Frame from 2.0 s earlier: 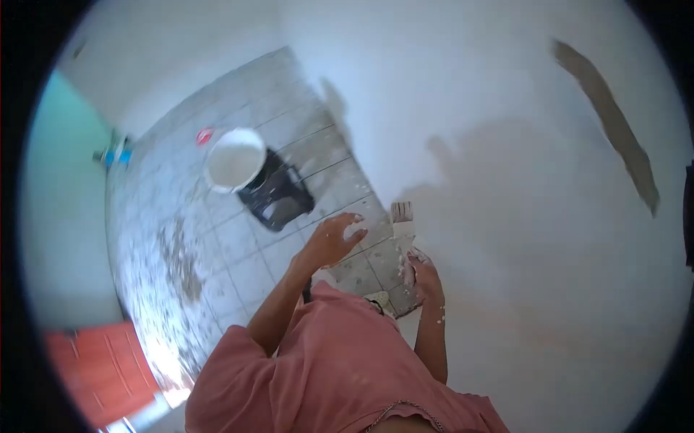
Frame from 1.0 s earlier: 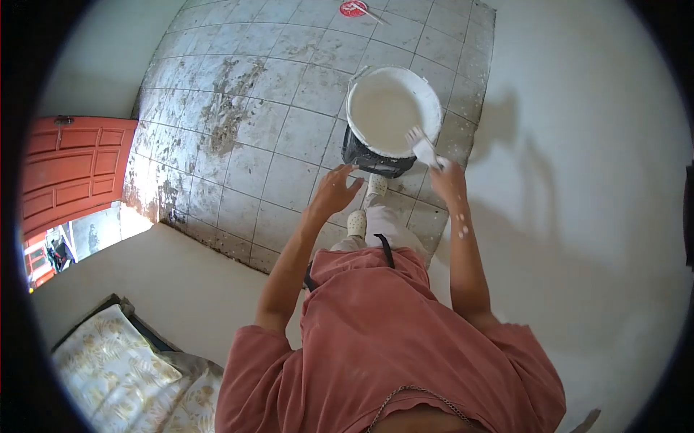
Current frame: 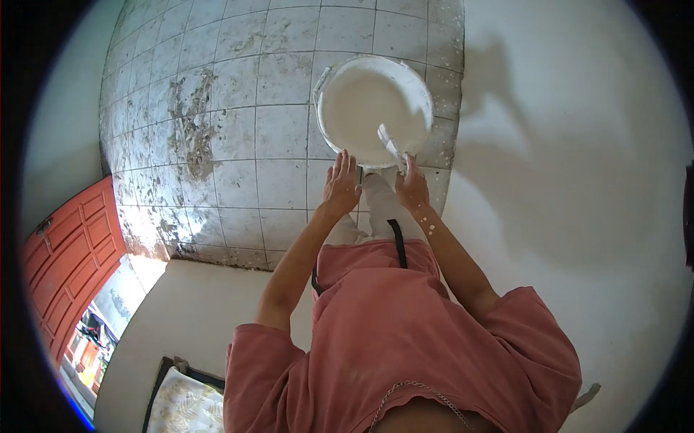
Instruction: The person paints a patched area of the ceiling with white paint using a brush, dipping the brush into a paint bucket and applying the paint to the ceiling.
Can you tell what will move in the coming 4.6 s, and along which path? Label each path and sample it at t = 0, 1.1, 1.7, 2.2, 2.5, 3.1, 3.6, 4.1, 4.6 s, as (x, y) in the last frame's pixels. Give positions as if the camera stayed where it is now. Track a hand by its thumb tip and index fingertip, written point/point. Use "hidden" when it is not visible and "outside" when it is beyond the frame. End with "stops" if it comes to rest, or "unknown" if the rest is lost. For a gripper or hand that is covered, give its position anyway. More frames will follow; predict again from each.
paint brush: (391, 147) (454, 167) (508, 360) (524, 385) (544, 374) (542, 355) (544, 352) (549, 349) (520, 337)
left hand: (359, 186)/(351, 157) (358, 183)/(357, 153) (482, 272)/(490, 245) (512, 355)/(518, 344) (524, 348)/(528, 337) (534, 340)/(537, 330) (537, 334)/(540, 323) unknown
right hand: (398, 172)/(409, 154) (446, 188)/(443, 175) (499, 364)/(500, 356) (518, 385)/(520, 381) (538, 374)/(540, 369) (536, 357)/(537, 352) (538, 354)/(539, 348) (543, 352)/(544, 347) (516, 340)/(515, 334)

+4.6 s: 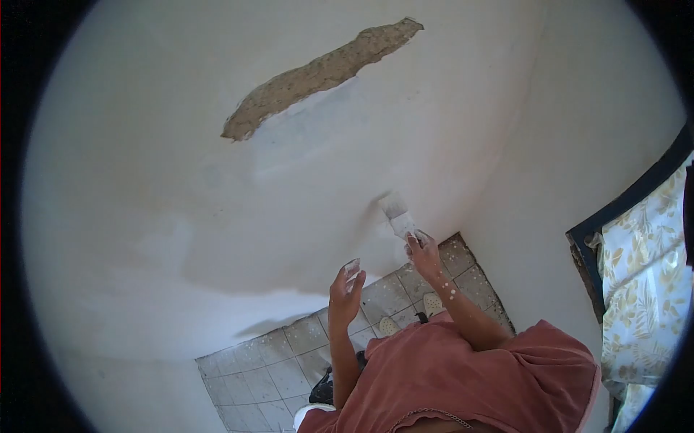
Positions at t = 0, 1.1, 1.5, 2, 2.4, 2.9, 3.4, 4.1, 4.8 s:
paint brush: (401, 223) (425, 237) (432, 168) (459, 125) (446, 128) (434, 143) (457, 156) (469, 95) (412, 222)
left hand: (362, 272)/(356, 262) (396, 259)/(389, 247) (408, 257)/(402, 247) (413, 246)/(406, 236) unknown
right hand: (407, 231)/(404, 235) (429, 230)/(426, 234) (440, 184)/(438, 196) (470, 147)/(466, 162) (461, 150)/(458, 167) (450, 163)/(444, 175) (469, 174)/(464, 176) (485, 121)/(479, 134) (419, 226)/(419, 239)

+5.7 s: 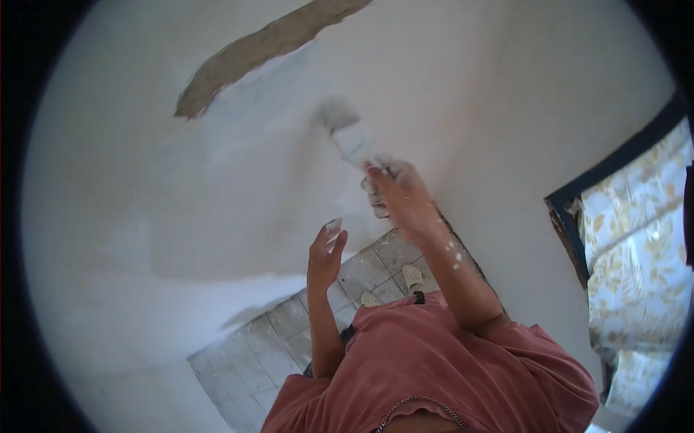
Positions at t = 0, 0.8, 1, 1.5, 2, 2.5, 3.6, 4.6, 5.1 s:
paint brush: (352, 143) (355, 239) (344, 253) (313, 318) (349, 399) (343, 413) (327, 409) (330, 406) (333, 404)
left hand: (344, 233)/(338, 222) (319, 277)/(311, 264) (301, 301)/(291, 293) (352, 394)/(342, 392) outside (356, 425)/(353, 425) (353, 414)/(352, 421) (357, 421)/(351, 423) (366, 421)/(359, 424)
right hand: (370, 162)/(368, 182) (367, 242)/(367, 245) (358, 255)/(359, 259) (328, 314)/(331, 315) (357, 392)/(364, 391) (348, 410)/(352, 406) (324, 407)/(322, 404) (335, 404)/(334, 400) (335, 402)/(331, 397)

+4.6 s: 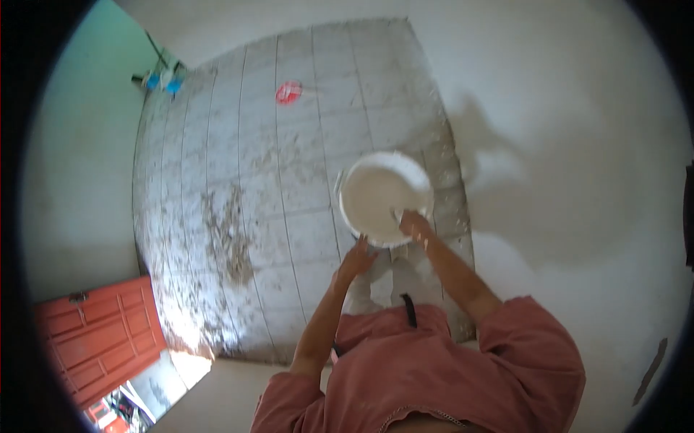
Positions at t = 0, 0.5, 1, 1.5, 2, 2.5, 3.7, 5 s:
paint brush: (398, 216) (400, 221) (410, 230) (408, 234) (474, 243) (578, 325) (601, 355) (614, 360)
left hand: (377, 251)/(366, 233) (376, 264)/(364, 246) (376, 260)/(368, 237) (372, 259)/(368, 233) (411, 261)/(409, 250) (516, 303)/(513, 291) (597, 317)/(598, 311) (590, 330)/(588, 326)
right hand: (403, 227)/(405, 225) (407, 230)/(410, 223) (416, 251)/(420, 242) (410, 251)/(416, 243) (468, 257)/(454, 267) (568, 335)/(564, 325) (594, 357)/(593, 349) (605, 363)/(601, 360)

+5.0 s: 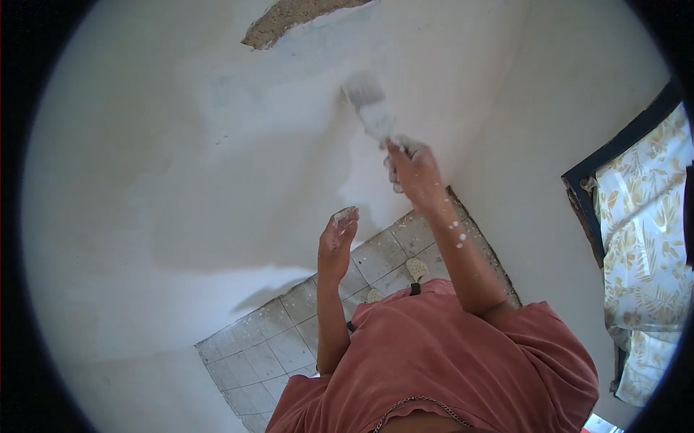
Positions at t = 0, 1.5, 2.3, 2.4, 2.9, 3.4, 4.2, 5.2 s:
paint brush: (376, 119) (418, 99) (416, 156) (416, 103) (363, 131) (354, 137) (362, 202) (324, 382)
left hand: (353, 221)/(352, 210) (358, 226)/(355, 215) (340, 229)/(338, 219) (343, 228)/(340, 218) (344, 226)/(342, 216) (335, 235)/(333, 225) (338, 240)/(334, 230) (355, 402)/(358, 406)
right hand: (389, 144)/(386, 160) (432, 120)/(426, 133) (422, 163)/(420, 173) (429, 119)/(425, 133) (378, 147)/(376, 165) (369, 153)/(367, 171) (369, 207)/(372, 217) (328, 376)/(331, 372)

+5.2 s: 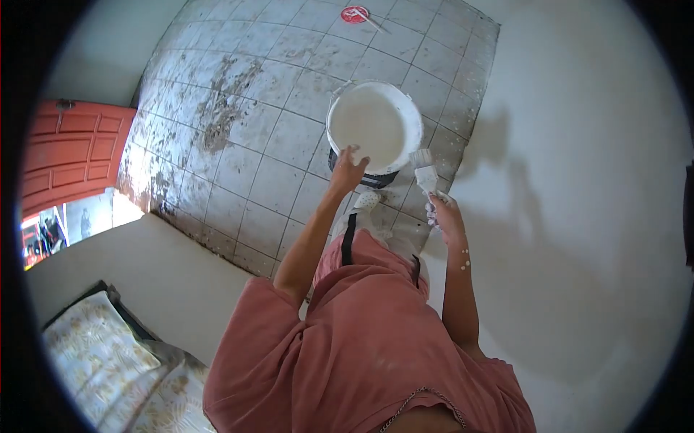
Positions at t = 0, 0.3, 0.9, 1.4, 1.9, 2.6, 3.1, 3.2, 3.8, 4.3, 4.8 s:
paint brush: (427, 179) (408, 159) (400, 152) (400, 147) (393, 110) (365, 101) (376, 108) (379, 112) (386, 109) stops
white paint bucket: (374, 129) (375, 127) (373, 125) (373, 123) (364, 92) (364, 87) stops
left hand: (368, 159)/(356, 147) (353, 152)/(333, 140) (350, 155)/(326, 145) (344, 155)/(323, 140) (337, 120)/(317, 109) (338, 115)/(317, 106) (344, 118)/(320, 98) (345, 119)/(320, 97) (345, 120)/(325, 94) stops
right hand: (430, 195)/(427, 198) (412, 173)/(410, 178) (401, 163)/(409, 160) (396, 165)/(413, 155) (392, 126)/(403, 118) (375, 103)/(376, 104) (380, 120)/(388, 115) (383, 127)/(393, 120) (389, 128)/(400, 119) (380, 134)/(393, 124) (386, 131)/(397, 124)

